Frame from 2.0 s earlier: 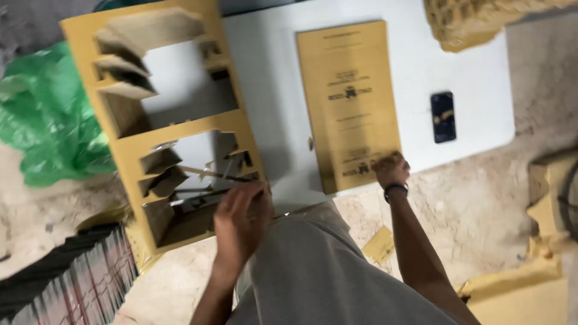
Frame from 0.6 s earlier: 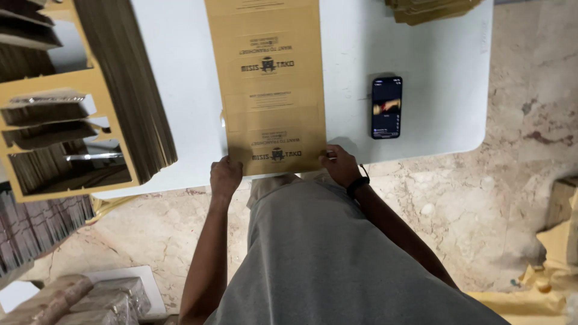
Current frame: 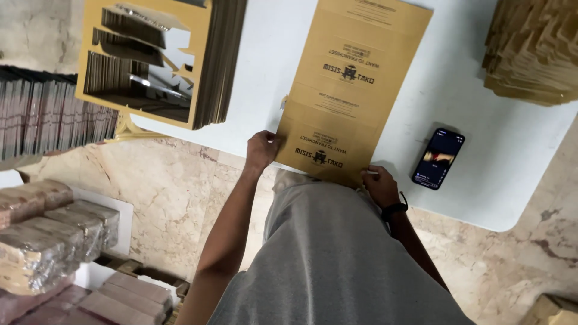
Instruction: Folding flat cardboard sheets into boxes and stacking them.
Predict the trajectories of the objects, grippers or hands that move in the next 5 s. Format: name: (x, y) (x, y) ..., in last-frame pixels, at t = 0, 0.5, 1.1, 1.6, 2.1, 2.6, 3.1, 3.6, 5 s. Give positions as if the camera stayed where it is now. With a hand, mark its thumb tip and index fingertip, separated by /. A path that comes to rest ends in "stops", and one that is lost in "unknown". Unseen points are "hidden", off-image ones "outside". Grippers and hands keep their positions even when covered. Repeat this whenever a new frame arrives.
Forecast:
bunch of long printed yellow cardboard sheets: (348, 83) (348, 82) (347, 83) (344, 85) (356, 64) (355, 83) (347, 78) (346, 89) (345, 86)
left hand: (280, 139)/(274, 137) (294, 155)/(287, 159) (290, 147)/(290, 140) (287, 113)/(287, 105) (314, 70)/(309, 68) (304, 87)/(306, 96) (295, 88)/(295, 81) (294, 142)/(289, 138) (294, 132)/(291, 134)
right hand: (361, 170)/(369, 168) (367, 172)/(378, 166) (376, 167)/(385, 164) (395, 146)/(395, 137) (406, 71)/(401, 88) (398, 103)/(402, 111) (412, 118)/(420, 124) (380, 165)/(384, 159) (291, 136)/(301, 151)

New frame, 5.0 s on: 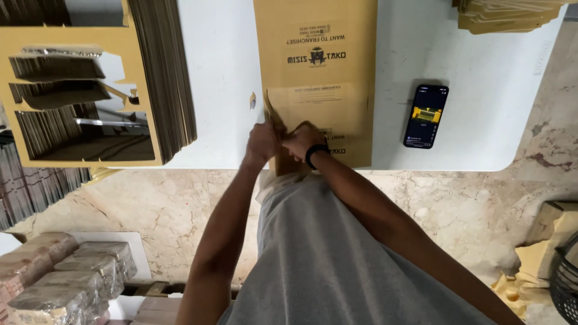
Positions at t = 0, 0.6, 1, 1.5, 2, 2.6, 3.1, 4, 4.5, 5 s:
left hand: (277, 130)/(274, 132) (287, 126)/(281, 130) (286, 137)/(278, 137) (288, 147)/(274, 142) (292, 138)/(279, 137) (273, 122)/(269, 129) (285, 128)/(277, 128) (282, 131)/(275, 140) (273, 117)/(267, 118) (274, 123)/(267, 121)
right hand: (275, 140)/(289, 152) (288, 140)/(302, 149) (292, 148)/(297, 150) (295, 137)/(294, 141) (292, 135)/(293, 143) (286, 133)/(291, 144) (286, 128)/(292, 136) (293, 133)/(294, 139) (291, 136)/(293, 141) (294, 140)/(293, 140)

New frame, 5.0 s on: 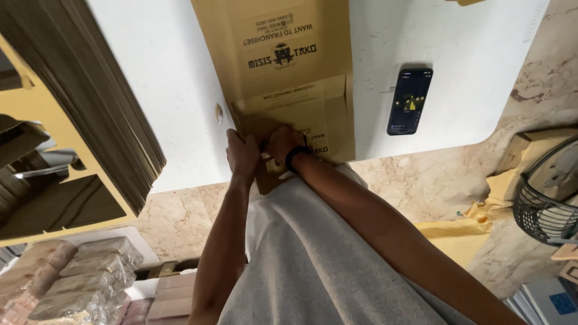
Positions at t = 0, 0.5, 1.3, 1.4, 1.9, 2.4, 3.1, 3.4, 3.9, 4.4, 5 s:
bunch of long printed yellow cardboard sheets: (284, 67) (282, 72) (288, 68) (286, 71) (290, 87) (291, 76) (285, 71) stops
left hand: (249, 138)/(241, 136) (255, 141)/(243, 130) (263, 150)/(243, 143) (274, 163)/(245, 152) (284, 184)/(273, 162) (346, 117)/(312, 79) (343, 135)/(314, 93) (341, 135)/(316, 91) (338, 140)/(319, 89) (335, 133)/(317, 91) (330, 149)/(327, 105)
right hand: (273, 154)/(273, 152) (273, 152)/(272, 150) (261, 154)/(272, 161) (272, 145)/(279, 155) (347, 141)/(350, 138) (341, 140)/(346, 142) (352, 139)/(352, 131) (350, 138)/(351, 130) (343, 132)/(344, 138) (339, 132)/(349, 145) (332, 151)/(335, 144)

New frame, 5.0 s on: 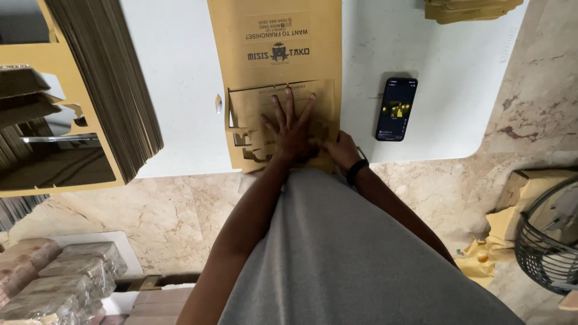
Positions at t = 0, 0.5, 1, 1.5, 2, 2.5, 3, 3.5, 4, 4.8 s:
bunch of long printed yellow cardboard sheets: (280, 65) (279, 65) (276, 63) (279, 60) (279, 56) (285, 76) (278, 80) (275, 71) (268, 85) (272, 84)
bunch of die-cut yellow box blanks: hidden hidden hidden hidden (291, 109) (311, 76) (410, 200) hidden hidden hidden
left hand: (317, 142)/(314, 96) (316, 140)/(316, 98) (312, 122)/(306, 91) (310, 131)/(310, 102) (297, 128)/(294, 119) (307, 120)/(299, 114) (292, 162)/(283, 155) (297, 171)/(302, 159) (228, 169)/(231, 162) (240, 167)/(242, 165)
right hand: (317, 143)/(322, 139) (325, 132)/(321, 138) (325, 112)/(320, 125) (329, 113)/(326, 122) (323, 109)/(320, 106) (295, 111)/(300, 84) (487, 186)/(477, 173) unknown

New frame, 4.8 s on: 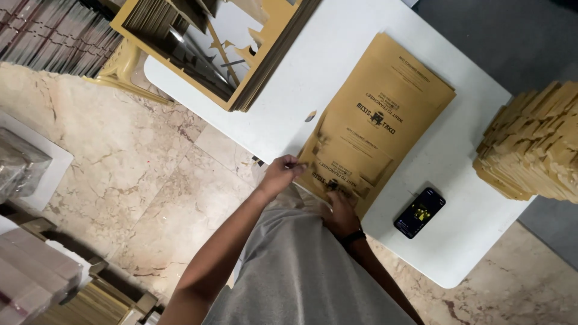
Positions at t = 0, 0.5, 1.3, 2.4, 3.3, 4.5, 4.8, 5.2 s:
bunch of long printed yellow cardboard sheets: (371, 128) (409, 119) (372, 131) (374, 131) (375, 123) (377, 133) stops
left hand: (305, 164)/(302, 165) (313, 179)/(316, 166) (323, 170)/(318, 166) (340, 140)/(324, 148) (339, 139)/(331, 137) (327, 152)/(331, 130) (322, 154)/(320, 147) (332, 172)/(328, 153)
right hand: (323, 204)/(326, 194) outside/(559, 165) (423, 111)/(415, 122) (342, 144)/(339, 156) (340, 140)/(342, 151) (342, 154)/(338, 163) (332, 152)/(334, 169) (336, 156)/(335, 166)

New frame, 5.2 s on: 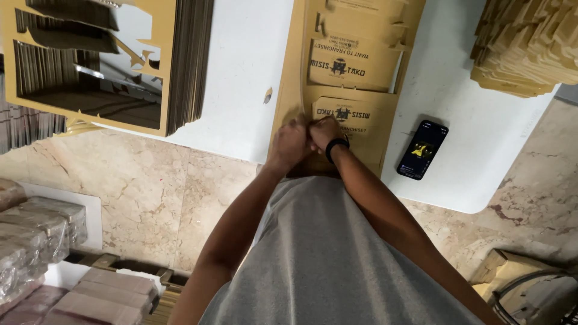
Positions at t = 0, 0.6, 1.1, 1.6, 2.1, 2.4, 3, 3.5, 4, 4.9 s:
bunch of long printed yellow cardboard sheets: (341, 83) (343, 84) (343, 86) (343, 86) (347, 87) (345, 89) (353, 89) (349, 89) (345, 92) (343, 95)
left hand: (311, 146)/(300, 127) (305, 150)/(287, 125) (299, 154)/(288, 151) (305, 134)/(292, 131) (308, 130)/(299, 123) (302, 126)/(287, 117) (316, 118)/(313, 115) (310, 133)/(293, 125) (283, 146)/(274, 148) (265, 157)/(278, 167)
right hand: (307, 130)/(308, 142) (304, 150)/(313, 158) (302, 149)/(313, 156) (304, 151)/(316, 153) (312, 153)/(315, 152) (312, 146)/(315, 152) (315, 117)/(314, 135) (315, 106)/(310, 127) (319, 115)/(311, 131) (298, 161)/(305, 167)

